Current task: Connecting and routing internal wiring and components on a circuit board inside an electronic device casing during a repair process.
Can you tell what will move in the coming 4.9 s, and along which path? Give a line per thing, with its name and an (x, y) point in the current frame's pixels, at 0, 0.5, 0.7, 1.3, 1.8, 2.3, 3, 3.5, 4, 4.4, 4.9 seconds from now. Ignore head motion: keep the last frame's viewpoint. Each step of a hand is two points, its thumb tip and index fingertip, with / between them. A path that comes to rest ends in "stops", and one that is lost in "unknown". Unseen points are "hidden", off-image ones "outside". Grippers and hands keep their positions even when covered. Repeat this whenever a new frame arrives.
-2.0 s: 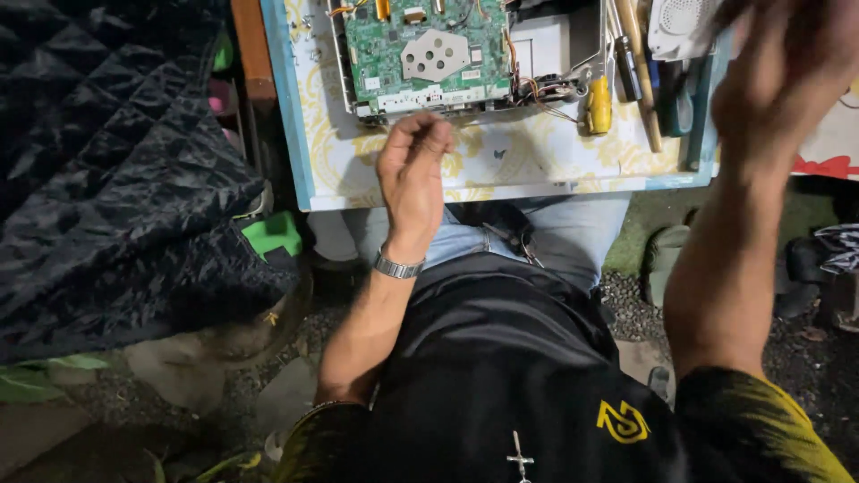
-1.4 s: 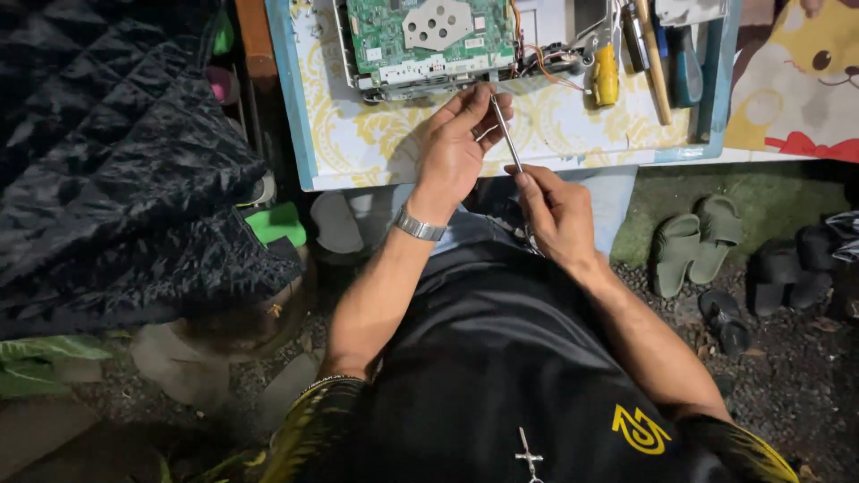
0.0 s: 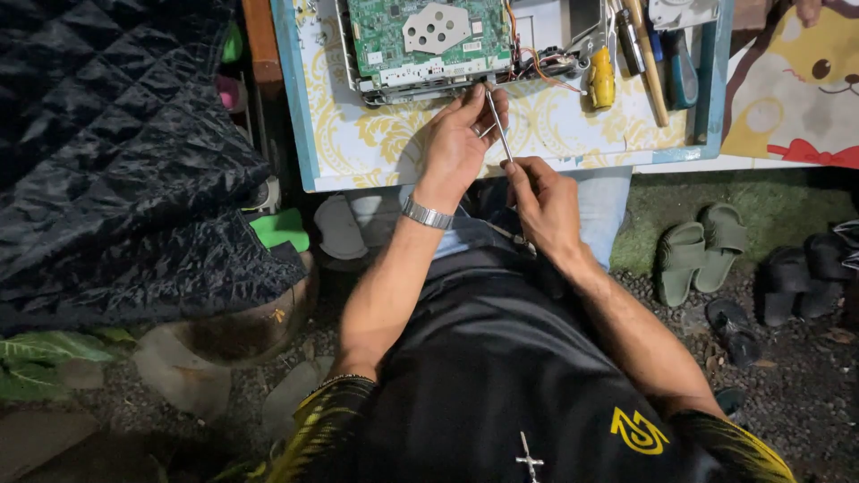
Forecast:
long black-handled screwdriver: (515, 178) (511, 183) (509, 188) (500, 189) (495, 190) (495, 191) (496, 192) (500, 190) (505, 189) (507, 185) (516, 187)
left hand: (483, 96)/(490, 89) (479, 92)/(490, 89) (479, 95)/(486, 88) (480, 97)/(482, 86) (479, 101)/(482, 89) (500, 106)/(497, 108) (492, 103)/(505, 103) (498, 104)/(502, 107) (499, 104)/(494, 103) (501, 99)/(498, 103) (496, 103)/(506, 105)
right hand: (510, 167)/(505, 176) (505, 161)/(498, 175) (501, 159)/(493, 172) (492, 159)/(487, 174) (483, 157)/(491, 175) (486, 181)/(487, 182) (496, 170)/(480, 178) (493, 173)/(485, 179) (495, 172)/(497, 177) (494, 167)/(493, 168) (510, 153)/(502, 166)

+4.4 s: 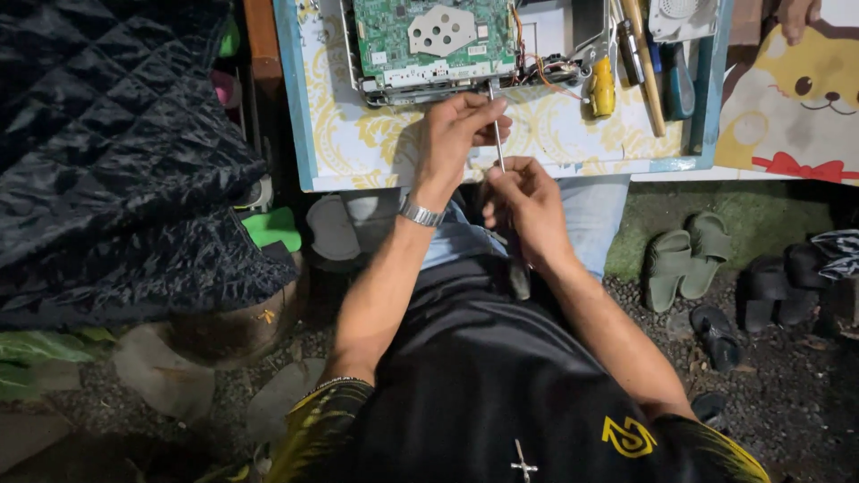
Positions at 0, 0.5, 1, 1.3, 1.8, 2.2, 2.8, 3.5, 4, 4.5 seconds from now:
long black-handled screwdriver: (506, 188) (515, 191) (659, 77) (640, 34) (634, 55) (629, 72) stops
left hand: (503, 103)/(499, 106) (498, 106)/(507, 109) (657, 299)/(696, 288) (697, 340)/(748, 347) (600, 268)/(640, 325) (484, 62)/(488, 57) (515, 10)/(513, 29) (511, 16)/(510, 25) (511, 19)/(506, 29) (509, 20)/(500, 29)
right hand: (494, 170)/(493, 170) (510, 157)/(502, 169) (676, 19)/(675, 24) outside outside (519, 20)/(521, 33) (524, 41)/(520, 18) (523, 54)/(520, 31) stops

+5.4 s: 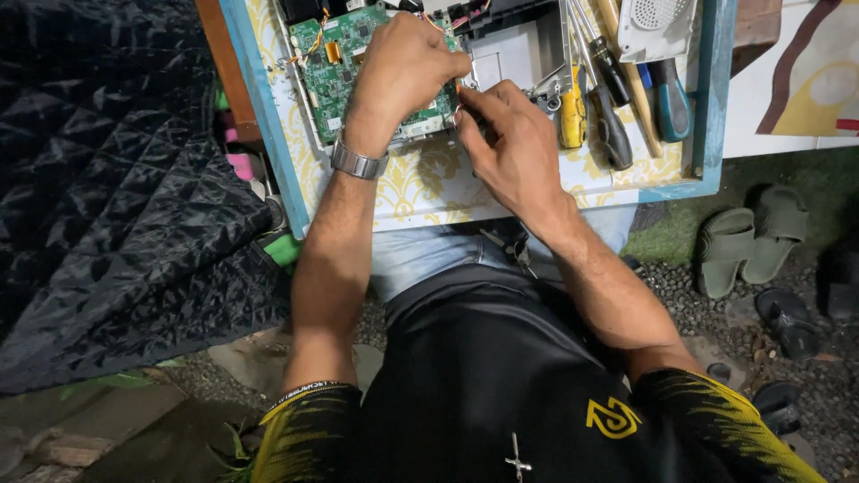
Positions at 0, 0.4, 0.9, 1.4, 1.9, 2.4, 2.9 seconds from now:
left hand: (460, 69)/(424, 77) (455, 70)/(422, 70) (412, 57)/(399, 103) (395, 75)/(389, 112) (474, 132)/(464, 116) (448, 69)/(439, 66) (437, 82)/(436, 73)
right hand: (463, 114)/(462, 88) (476, 103)/(465, 88) (455, 80)/(460, 77) (453, 73)/(463, 82) (467, 75)/(474, 82) (458, 66)/(464, 58) (455, 69)/(457, 63)

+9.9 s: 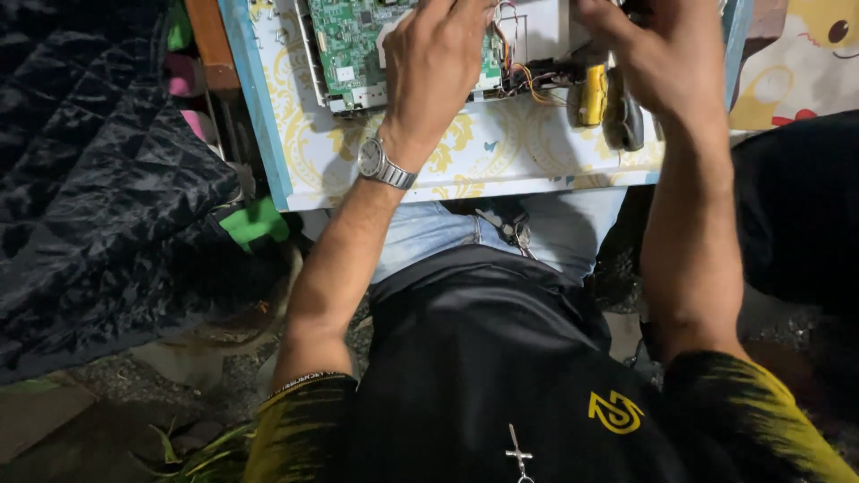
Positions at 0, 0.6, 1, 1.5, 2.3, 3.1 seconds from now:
thin orange wire lead: (540, 94) (548, 86) (523, 71) (509, 61) (521, 44) (522, 59)
left hand: (483, 1)/outside (486, 19)/(481, 16) (473, 60)/(470, 49) (493, 71)/(493, 54) outside (513, 78)/(512, 61)

